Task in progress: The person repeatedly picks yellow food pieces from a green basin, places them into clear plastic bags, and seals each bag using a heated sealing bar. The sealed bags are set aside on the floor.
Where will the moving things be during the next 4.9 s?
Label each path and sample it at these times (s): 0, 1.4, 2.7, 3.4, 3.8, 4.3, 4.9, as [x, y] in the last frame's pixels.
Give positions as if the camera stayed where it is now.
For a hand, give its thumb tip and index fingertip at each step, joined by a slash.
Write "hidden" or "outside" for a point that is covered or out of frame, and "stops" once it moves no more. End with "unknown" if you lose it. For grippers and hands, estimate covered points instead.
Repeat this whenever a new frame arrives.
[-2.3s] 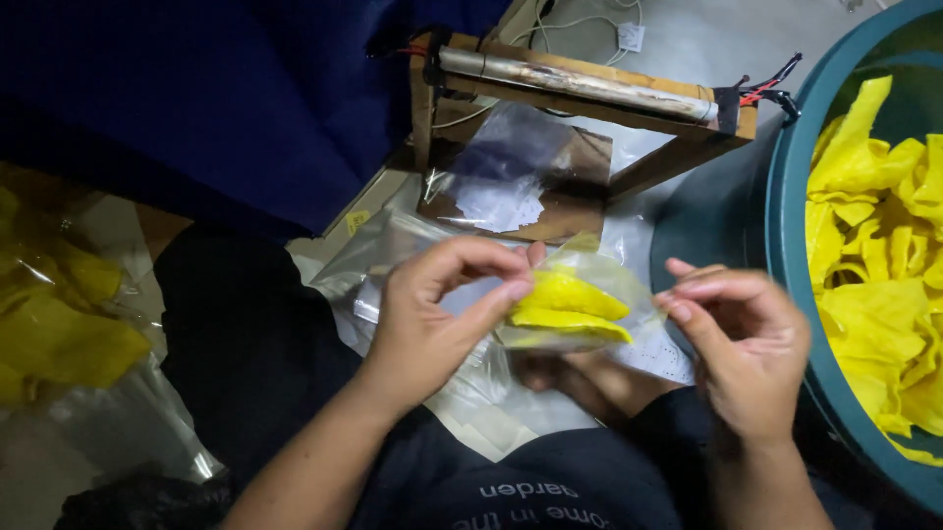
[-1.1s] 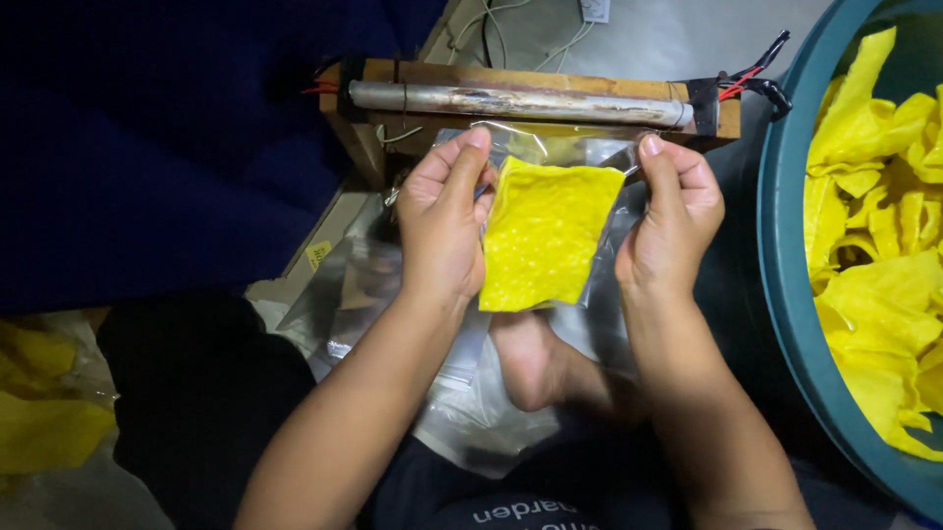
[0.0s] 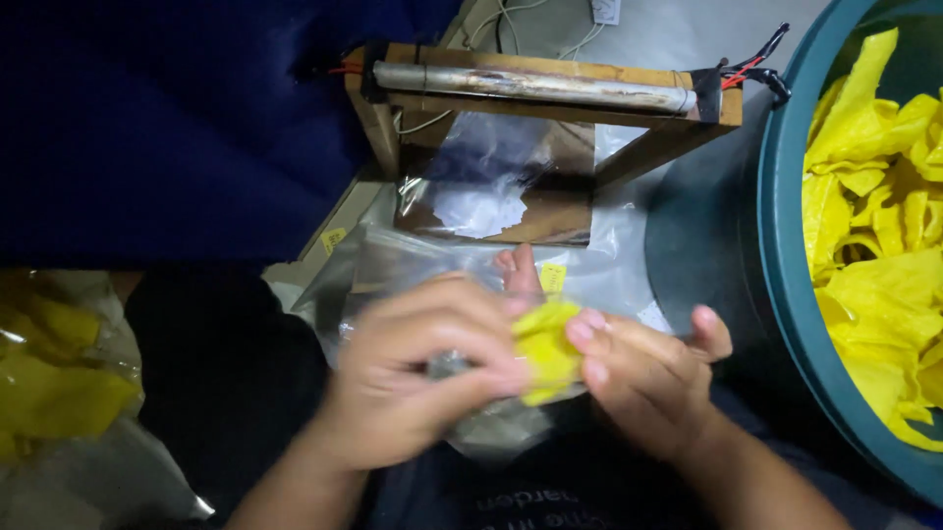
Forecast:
clear plastic bag: hidden [673, 408] [762, 343] [684, 308] [671, 319] [741, 361] [637, 402]
flat square yellow food piece: hidden hidden [929, 199] outside [721, 368] [728, 353] [620, 396]
left hand: [516, 363]/[516, 356] [680, 459]/[665, 397] [800, 398]/[795, 389] [726, 330]/[740, 326] [686, 334]/[706, 310] [741, 422]/[701, 264] [631, 385]/[617, 353]
right hand: [607, 370]/[587, 352] [674, 446]/[680, 425] outside outside [769, 445]/[741, 407] [771, 414]/[775, 415] [796, 184]/[814, 183]

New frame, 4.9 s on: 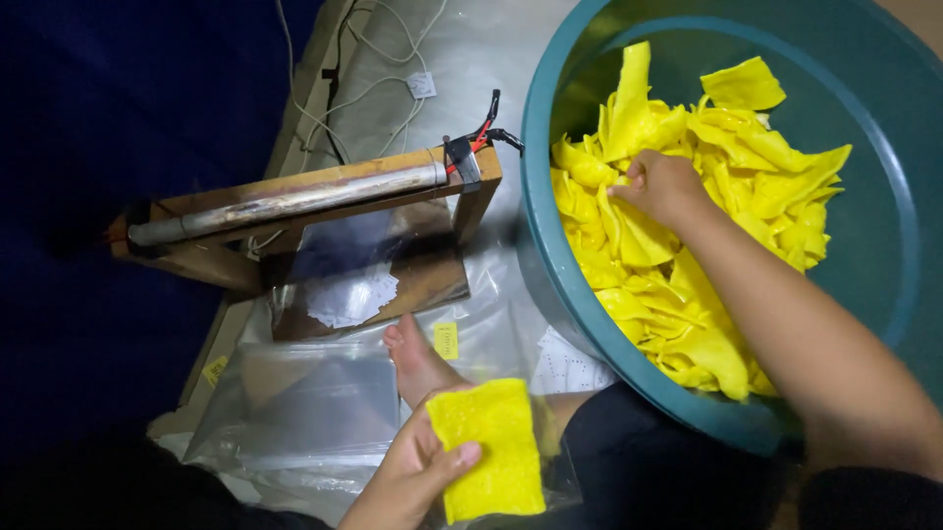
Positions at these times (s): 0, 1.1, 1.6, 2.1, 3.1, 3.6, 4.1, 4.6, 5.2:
clear plastic bag: [498, 449] [489, 471] [485, 453] [493, 456] [383, 426] [324, 445] [346, 389] [369, 286] [364, 275]
flat square yellow food piece: [489, 446] [482, 465] [462, 461] [466, 461] [348, 453] [342, 412] [336, 375] [331, 340] [326, 323]
rolled yellow food piece: hidden [784, 155] [754, 211] [647, 274] [389, 423] [312, 451] [334, 397] [363, 296] [363, 289]
left hand: [478, 438]/[478, 402] [490, 502]/[484, 428] [466, 499]/[468, 421] [467, 505]/[469, 421] [382, 497]/[354, 404] [235, 469]/[222, 442] [269, 416]/[257, 388] [295, 267]/[293, 261] [282, 226]/[290, 223]
right hand: [614, 187]/[630, 180] [821, 221]/[813, 180] [802, 242]/[845, 237] unknown

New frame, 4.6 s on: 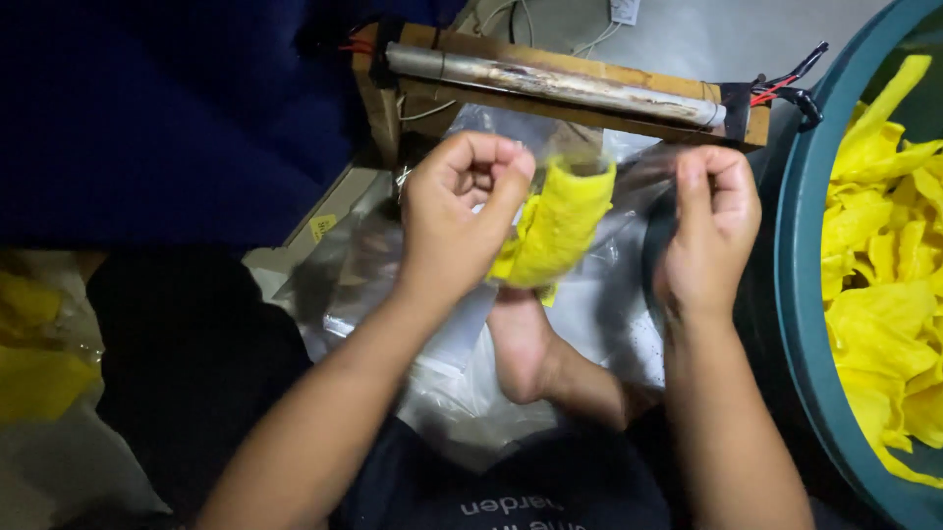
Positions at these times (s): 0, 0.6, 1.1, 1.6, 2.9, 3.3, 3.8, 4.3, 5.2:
clear plastic bag: hidden hidden hidden hidden [475, 322] [657, 432] [616, 349] [649, 357] [683, 336]
flat square yellow food piece: [514, 253] [511, 234] [509, 232] [510, 259] hidden hidden hidden hidden hidden
long yellow food piece: hidden hidden hidden hidden hidden hidden hidden outside [710, 449]
left hand: [520, 165]/[517, 157] [513, 114]/[512, 113] [512, 111]/[510, 112] [518, 168]/[514, 163] [450, 344]/[447, 329] [632, 433]/[632, 438] [589, 364]/[580, 336] [654, 371]/[665, 364] [720, 364]/[762, 325]
right hand: [681, 156]/[678, 166] [673, 126]/[676, 138] [676, 128]/[682, 138] [724, 180]/[711, 182] [522, 335]/[520, 335] [640, 457]/[675, 446] outside outside outside

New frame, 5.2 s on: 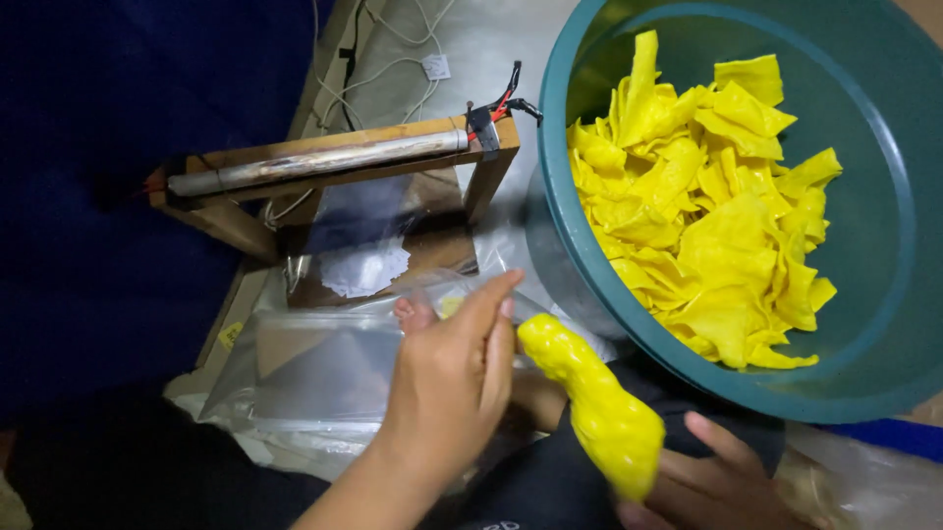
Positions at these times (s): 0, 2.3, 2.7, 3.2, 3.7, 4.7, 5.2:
clear plastic bag: [471, 317] [536, 419] [547, 512] [540, 462] [485, 508] [407, 362] [393, 322]
long yellow food piece: [597, 405] [530, 416] [532, 518] [502, 505] [469, 442] hidden hidden
broad yellow food piece: hidden [692, 339] [629, 461] [543, 444] [494, 522] [399, 368] [388, 326]
left hand: [509, 328]/[528, 285] [513, 448]/[526, 387] outside/[541, 471] [512, 519]/[522, 444] [494, 515]/[503, 435] [338, 364]/[331, 362] [305, 322]/[314, 320]
right hand: [636, 505]/[624, 484] [801, 312]/[798, 297] [680, 414]/[678, 377] [560, 438]/[562, 423] [479, 461]/[492, 453] [545, 392]/[521, 372] [505, 263]/[495, 269]

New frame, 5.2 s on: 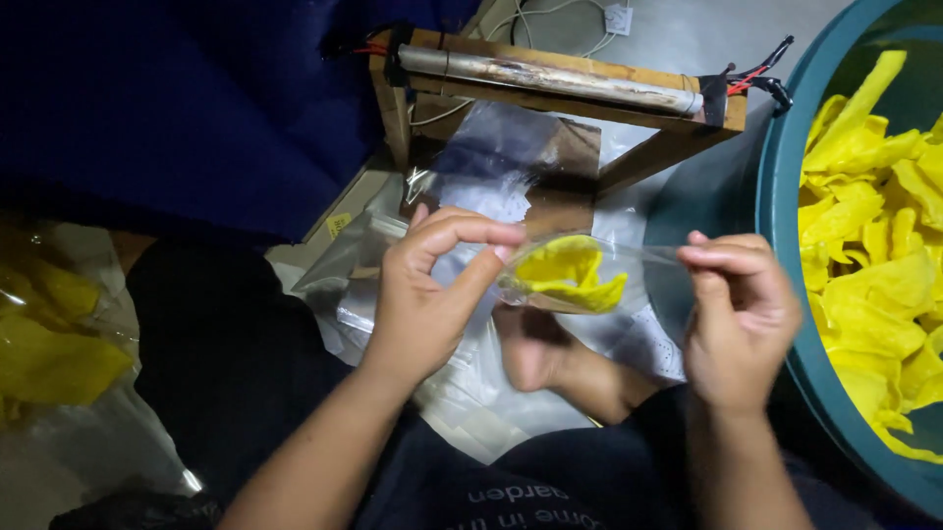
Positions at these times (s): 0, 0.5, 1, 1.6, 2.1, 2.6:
clear plastic bag: [575, 275] [564, 205] [571, 185] [569, 182] [600, 192] [398, 312]
broad yellow food piece: [567, 277] [556, 205] [561, 204] [560, 197] [583, 195] [390, 312]
left hand: [504, 246]/[518, 246] [500, 194]/[502, 186] [519, 107]/[518, 111] [518, 100]/[515, 103] [539, 175]/[539, 184] [271, 309]/[271, 299]
right hand: [700, 254]/[689, 257] [636, 170]/[639, 177] [661, 122]/[667, 127] [662, 117]/[667, 121] [750, 186]/[735, 195] [615, 344]/[609, 350]

